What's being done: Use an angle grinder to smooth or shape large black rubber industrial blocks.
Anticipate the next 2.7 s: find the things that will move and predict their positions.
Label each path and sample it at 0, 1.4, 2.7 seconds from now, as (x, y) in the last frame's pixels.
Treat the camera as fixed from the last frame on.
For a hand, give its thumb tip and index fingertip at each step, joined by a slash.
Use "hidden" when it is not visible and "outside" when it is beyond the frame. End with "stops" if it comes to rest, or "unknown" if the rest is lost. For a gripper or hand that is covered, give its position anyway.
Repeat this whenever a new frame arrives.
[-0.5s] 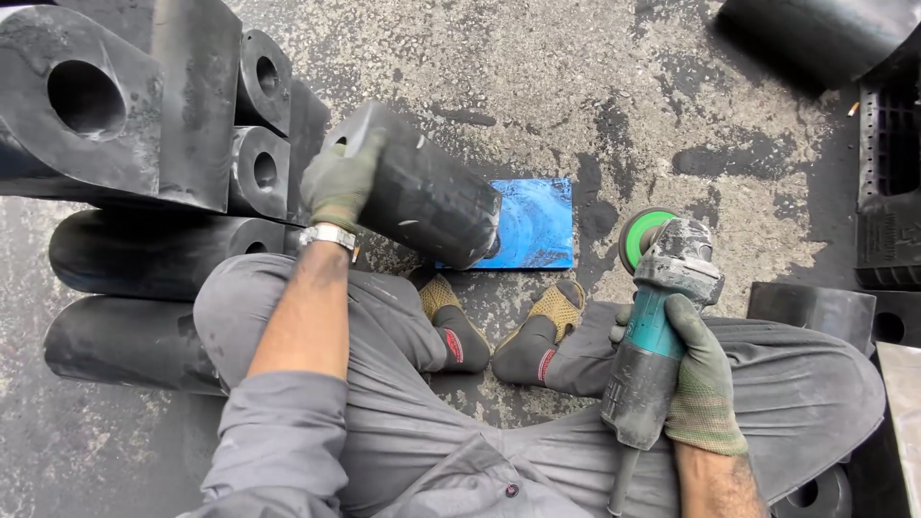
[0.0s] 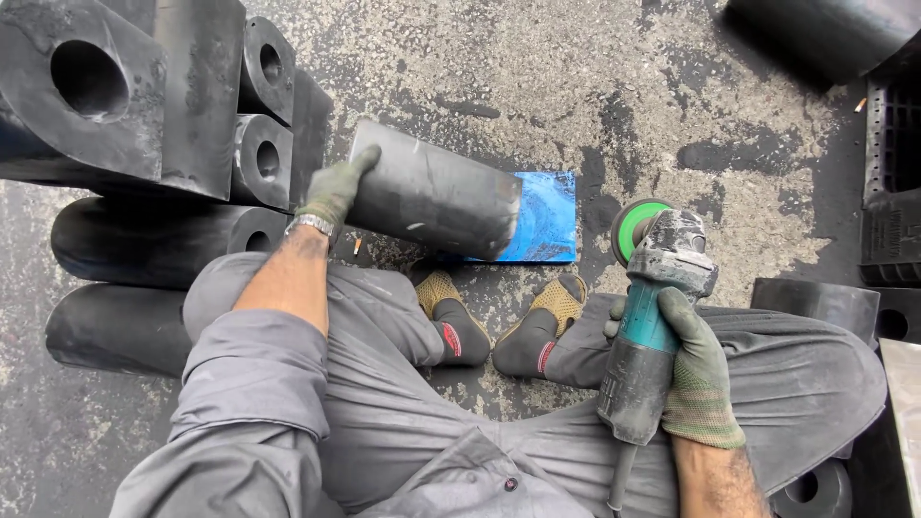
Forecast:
black rubber block: (432, 193) (510, 211) (510, 211)
teal angle grinder with green disc: (652, 314) (475, 251) (513, 237)
left hand: (377, 149)/(359, 174) (460, 262)/(480, 263) (508, 246)/(500, 268)
right hand: (673, 294)/(635, 284) (453, 234)/(453, 235) (504, 214)/(499, 224)

